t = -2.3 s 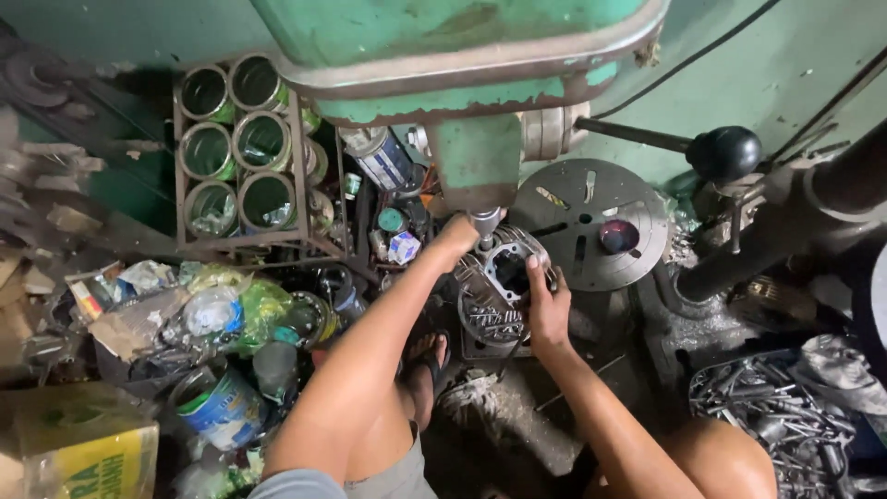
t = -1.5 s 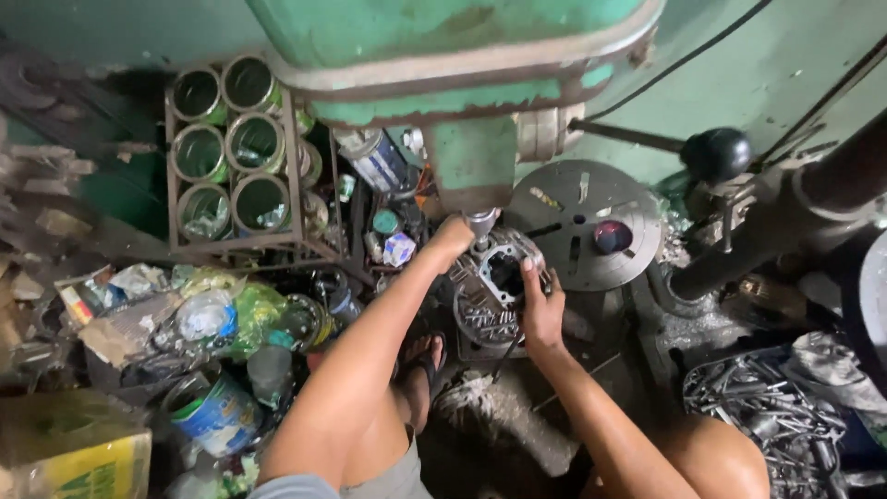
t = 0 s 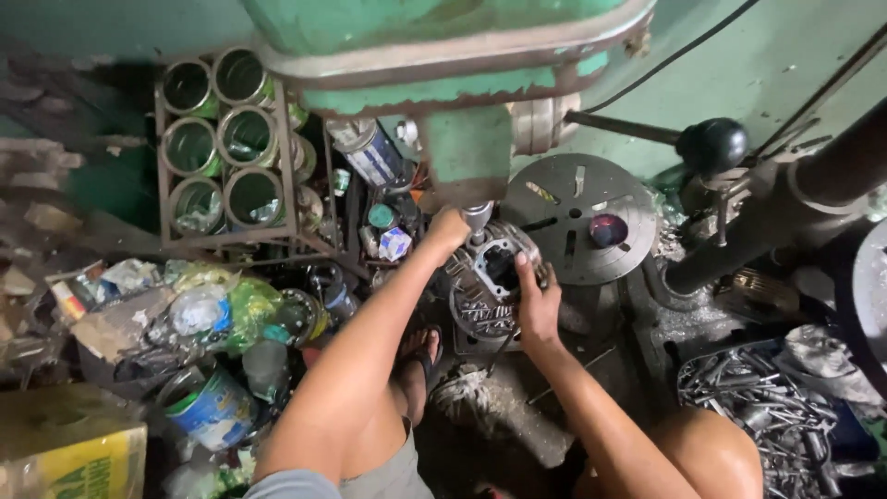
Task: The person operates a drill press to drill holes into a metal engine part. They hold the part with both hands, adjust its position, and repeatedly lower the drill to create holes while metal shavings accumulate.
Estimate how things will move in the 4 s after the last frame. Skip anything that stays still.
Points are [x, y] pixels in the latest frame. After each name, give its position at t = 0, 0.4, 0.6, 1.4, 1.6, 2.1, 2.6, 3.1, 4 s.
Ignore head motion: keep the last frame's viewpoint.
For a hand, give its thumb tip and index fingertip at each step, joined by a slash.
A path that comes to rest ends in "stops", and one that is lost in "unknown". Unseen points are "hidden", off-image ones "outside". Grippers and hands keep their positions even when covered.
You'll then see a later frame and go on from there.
finned metal engine cylinder head: [493, 270] [494, 272] [494, 271] [494, 270] [493, 274] [495, 270] [479, 251] stops
left hand: [472, 220]/[474, 231] [476, 217]/[474, 228] [483, 207]/[479, 220] [478, 209]/[479, 225] [484, 205]/[483, 219] [465, 219]/[465, 230] [583, 280]/[578, 277] [594, 251]/[597, 232] [588, 278]/[594, 234]
right hand: [519, 253]/[547, 267] [521, 251]/[546, 264] [521, 253]/[548, 265] [520, 254]/[545, 266] [515, 249]/[543, 263] [520, 252]/[546, 264] [519, 275]/[542, 266] [524, 270]/[546, 266] [522, 260]/[540, 259]

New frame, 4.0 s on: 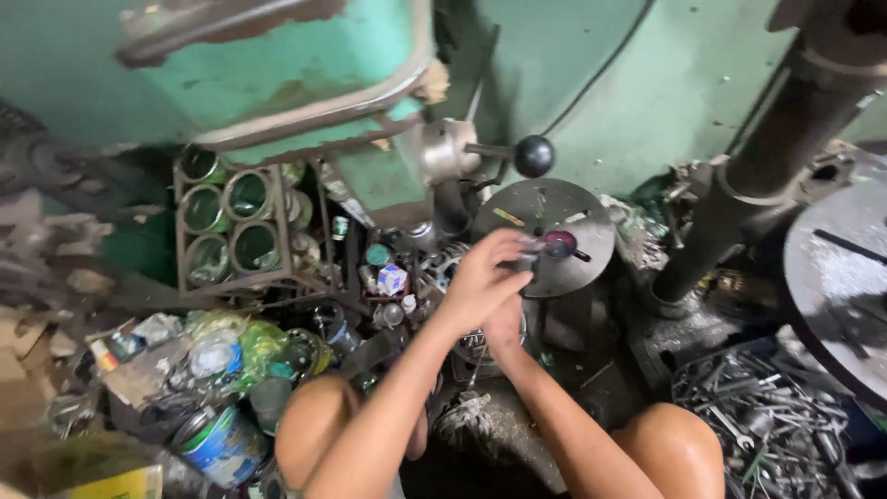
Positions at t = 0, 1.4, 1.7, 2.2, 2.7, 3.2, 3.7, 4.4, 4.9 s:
finned metal engine cylinder head: [446, 272] [453, 285] [459, 285] [457, 289] [454, 288] [458, 285] [461, 287] [457, 287] [454, 285]
left hand: [517, 279]/[518, 240] [428, 227]/[443, 237] [438, 237]/[446, 251] [437, 237]/[446, 253] [430, 236]/[440, 248] [430, 234]/[439, 252] [442, 234]/[446, 250] [445, 236]/[451, 247] [444, 229]/[450, 239]
right hand: [480, 274]/[504, 273] [456, 263]/[497, 276] [464, 259]/[499, 272] [468, 263]/[502, 275] [473, 269]/[505, 280] [479, 269]/[509, 280] [477, 264]/[507, 276] [465, 267]/[503, 280] [465, 266]/[502, 277]

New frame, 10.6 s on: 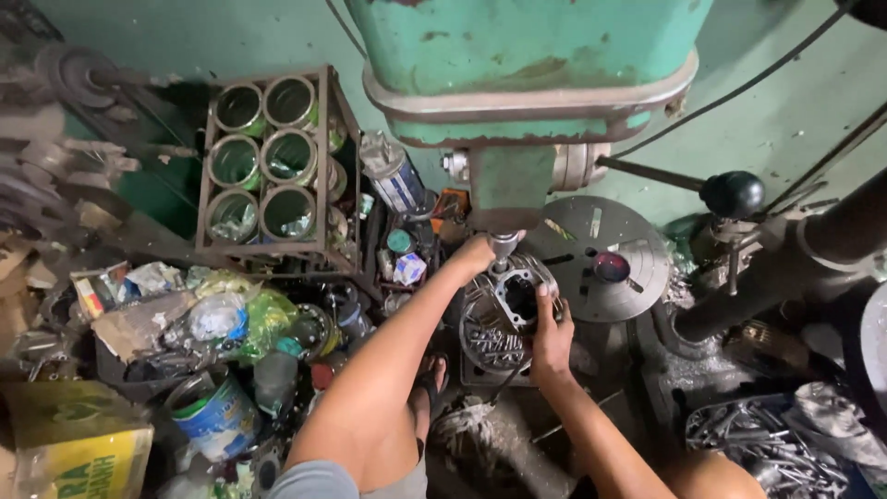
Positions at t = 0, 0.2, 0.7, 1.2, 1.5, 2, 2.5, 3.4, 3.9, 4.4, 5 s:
finned metal engine cylinder head: [513, 297] [512, 294] [511, 296] [512, 300] [507, 302] [509, 309] [507, 304] [501, 302] [508, 297] [504, 341] [526, 347]
long steel ring wrench: [517, 371] [515, 369] [515, 375] [522, 390] [574, 399] [662, 305] [636, 354] [543, 310] [533, 344] [560, 347] [560, 416]
left hand: [514, 238]/[515, 242] [515, 239]/[514, 237] [441, 169]/[452, 192] [389, 92]/[417, 117] [479, 269]/[486, 287] [480, 267]/[482, 299] [481, 267]/[490, 291] [479, 264]/[490, 289] [479, 271]/[489, 294] [493, 304]/[478, 330] [487, 302]/[513, 340]
right hand: [538, 283]/[561, 301] [539, 286]/[564, 303] [535, 289]/[561, 305] [541, 299]/[563, 307] [543, 310]/[557, 318] [719, 293]/[680, 300] [633, 320]/[577, 346] [571, 298]/[547, 307] [522, 321]/[503, 329] [525, 314]/[534, 327] [549, 343]/[548, 361]

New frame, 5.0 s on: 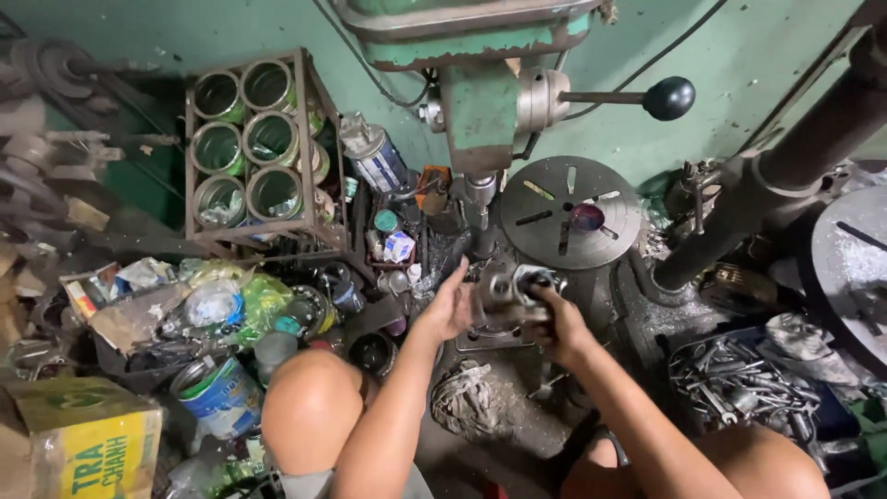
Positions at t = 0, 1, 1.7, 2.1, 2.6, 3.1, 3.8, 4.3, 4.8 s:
finned metal engine cylinder head: [510, 294] [485, 252] [486, 248] stops
long steel ring wrench: [546, 353] [506, 338] [514, 333] [519, 327] [521, 326] [573, 260] [483, 283] [537, 236] hidden
left hand: [470, 254]/[498, 289] [449, 201]/[463, 223] [457, 202]/[474, 217] [454, 203]/[466, 215] [455, 200]/[468, 214] [449, 201]/[464, 217] [445, 203]/[460, 224] [441, 204]/[453, 223] [454, 187]/[454, 208]
right hand: [531, 288]/[532, 306] [490, 261]/[489, 282] [492, 264]/[497, 288] [491, 266]/[495, 287] [494, 263]/[496, 290] [594, 231]/[556, 245] [480, 276]/[473, 272] [556, 182]/[550, 202] [530, 173]/[532, 180]

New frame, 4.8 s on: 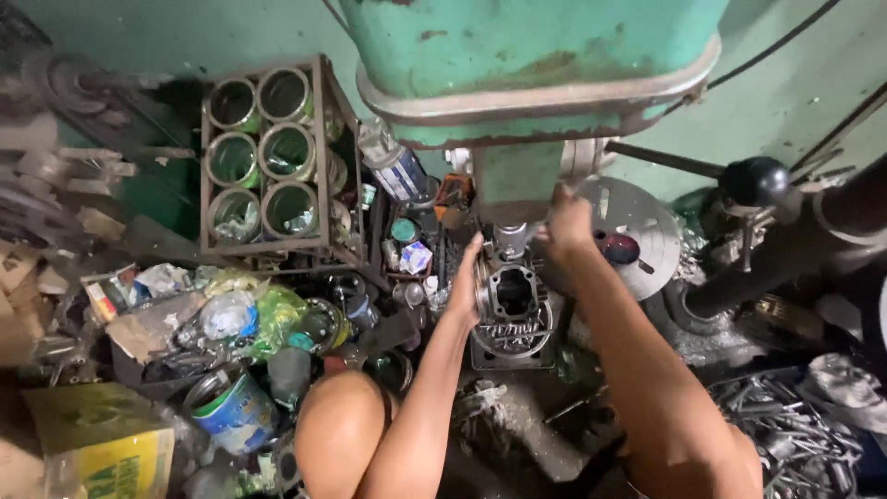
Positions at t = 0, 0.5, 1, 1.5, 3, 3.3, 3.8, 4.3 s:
left hand: [481, 231]/[479, 244] [475, 234]/[475, 242] [448, 236]/[442, 239] [421, 162]/[395, 154] [501, 227]/[494, 237] [504, 238]/[497, 242] [549, 235]/[529, 239] [498, 239]/[493, 254]
right hand: [561, 205]/[563, 212] [593, 137]/[573, 163] [503, 311]/[543, 293] [529, 286]/[545, 283] [560, 266]/[558, 287] [551, 272]/[566, 287] [542, 279]/[556, 287] [547, 267]/[552, 275]

